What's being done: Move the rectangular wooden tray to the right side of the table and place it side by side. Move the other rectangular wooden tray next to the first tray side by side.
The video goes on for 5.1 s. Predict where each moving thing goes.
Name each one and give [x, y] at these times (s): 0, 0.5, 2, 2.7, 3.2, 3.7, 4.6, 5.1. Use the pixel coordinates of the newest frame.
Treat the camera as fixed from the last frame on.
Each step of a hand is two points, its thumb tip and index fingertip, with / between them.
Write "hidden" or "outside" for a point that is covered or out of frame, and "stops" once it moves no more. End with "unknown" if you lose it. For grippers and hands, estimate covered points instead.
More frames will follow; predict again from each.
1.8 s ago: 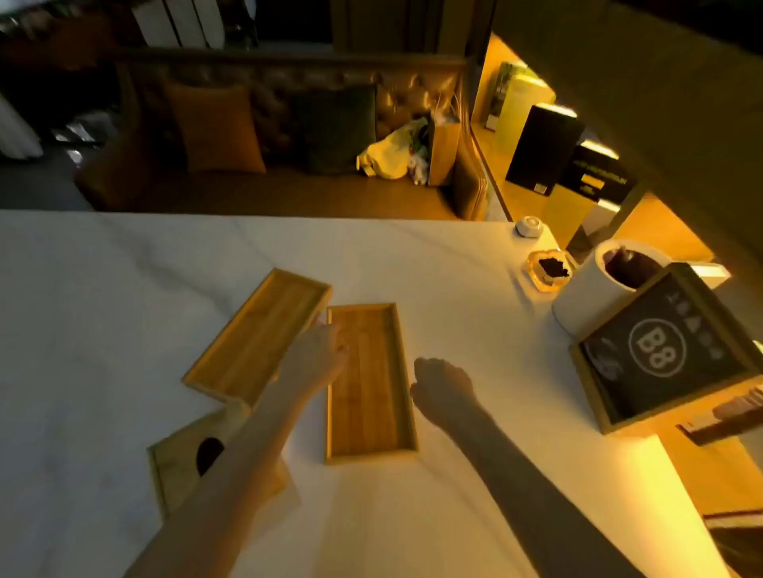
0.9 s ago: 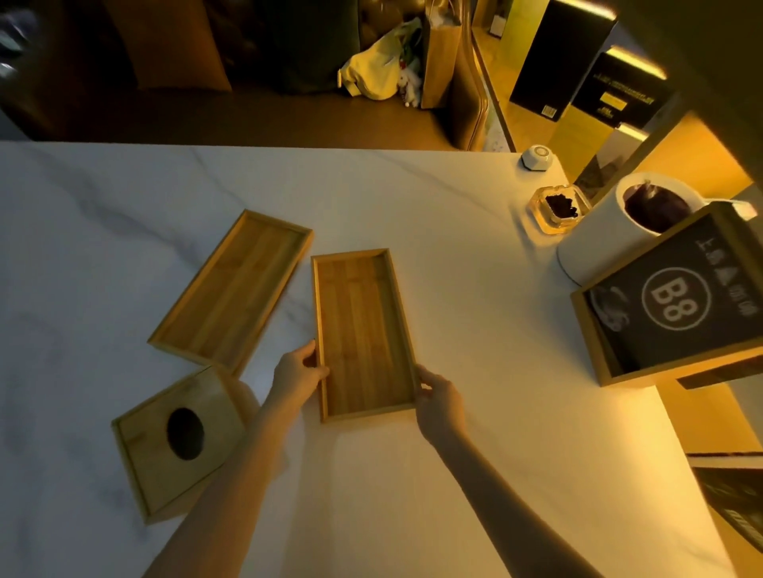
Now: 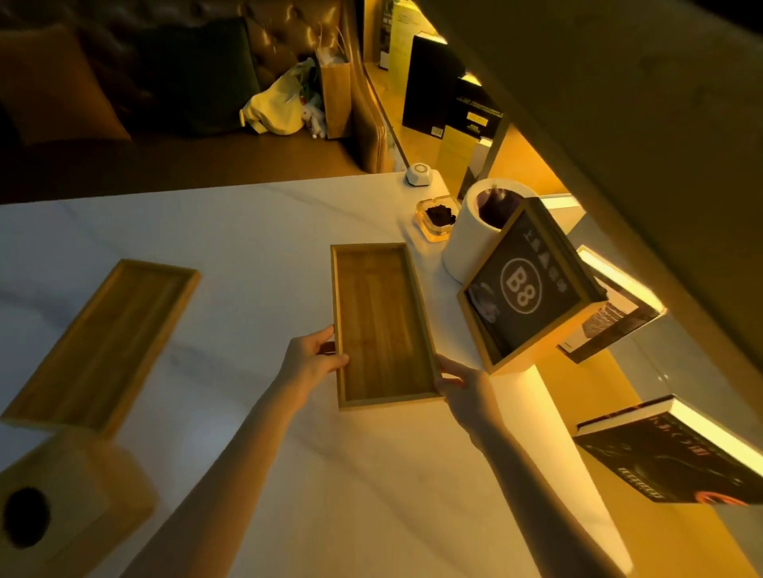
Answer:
rectangular wooden tray: [381, 322] [409, 309] [420, 305] [426, 310] stops
left hand: [347, 357]/[334, 327] [378, 333]/[372, 310] [395, 356]/[383, 322] [414, 366]/[395, 329] [415, 368]/[397, 331] [414, 368]/[398, 334] [85, 332]/[98, 331] [30, 395]/[34, 382]
right hand: [441, 377]/[429, 358] [459, 361]/[452, 342] [434, 395]/[448, 362] [457, 390]/[464, 381] [459, 392]/[464, 384] [451, 394]/[462, 368] [183, 345]/[193, 327] [123, 406]/[147, 373]

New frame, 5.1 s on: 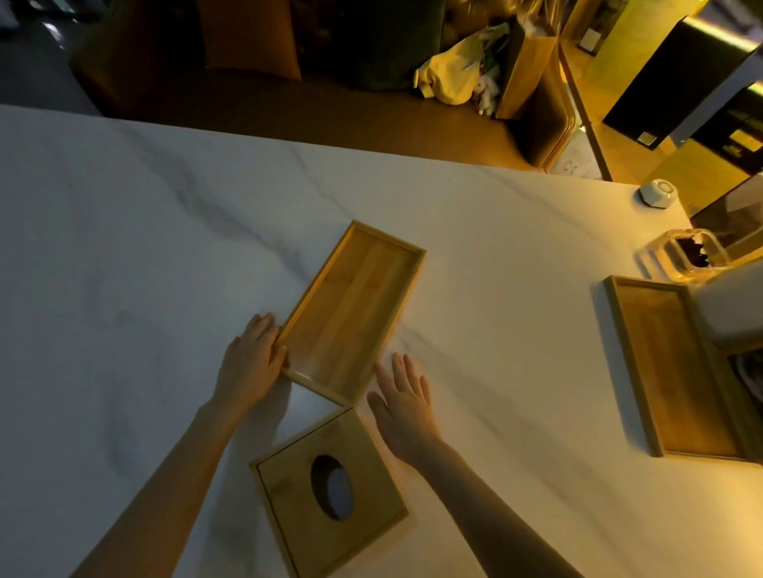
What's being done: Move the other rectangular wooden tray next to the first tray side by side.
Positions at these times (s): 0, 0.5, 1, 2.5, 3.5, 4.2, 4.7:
rectangular wooden tray: [352, 311] [362, 301] [436, 299] [575, 348] [574, 350] [586, 356] [581, 356]
left hand: [283, 346]/[277, 330] [298, 337]/[308, 316] [382, 348]/[385, 326] [558, 407]/[551, 379] [582, 437]/[533, 405] [608, 451]/[549, 418] [588, 462]/[555, 419]
right hand: [371, 386]/[383, 354] [381, 363]/[372, 345] [489, 380]/[481, 350] [647, 426]/[631, 399] [623, 476]/[623, 439] [656, 474]/[631, 454] [631, 494]/[638, 451]

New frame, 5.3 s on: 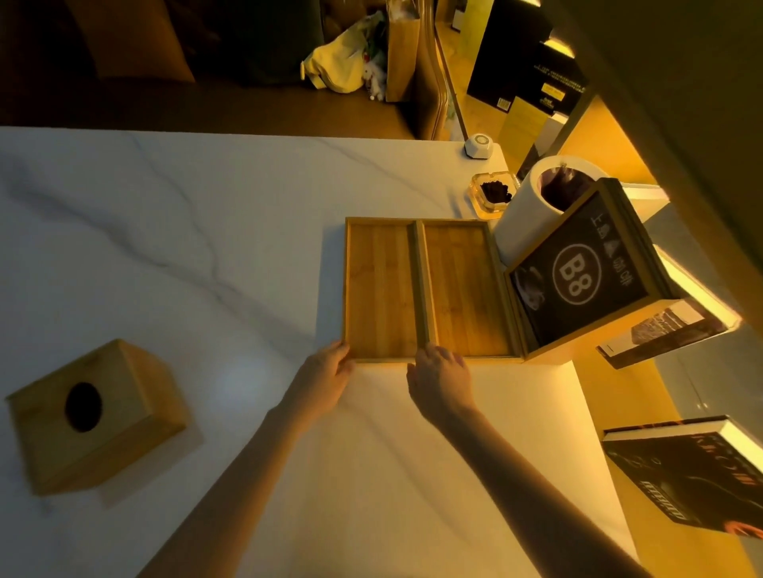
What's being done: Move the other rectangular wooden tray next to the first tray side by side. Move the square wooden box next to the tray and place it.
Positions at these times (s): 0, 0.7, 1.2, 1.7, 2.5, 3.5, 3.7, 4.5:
square wooden box with oval hole: [95, 415] [95, 415] [94, 413] [147, 388] [465, 393] [536, 416] [535, 414] [547, 413]
left hand: [350, 359]/[348, 349] [47, 380]/[51, 354] [49, 401]/[45, 386] [101, 366]/[103, 354] [439, 378]/[416, 350] [510, 404]/[478, 364] [510, 400]/[481, 356] [540, 432]/[513, 370]
right hand: [408, 362]/[416, 350] [165, 408]/[178, 378] [108, 446]/[155, 413] [163, 425]/[182, 406] [507, 430]/[511, 408] [578, 443]/[584, 431] [575, 445]/[582, 436] [522, 441]/[573, 420]

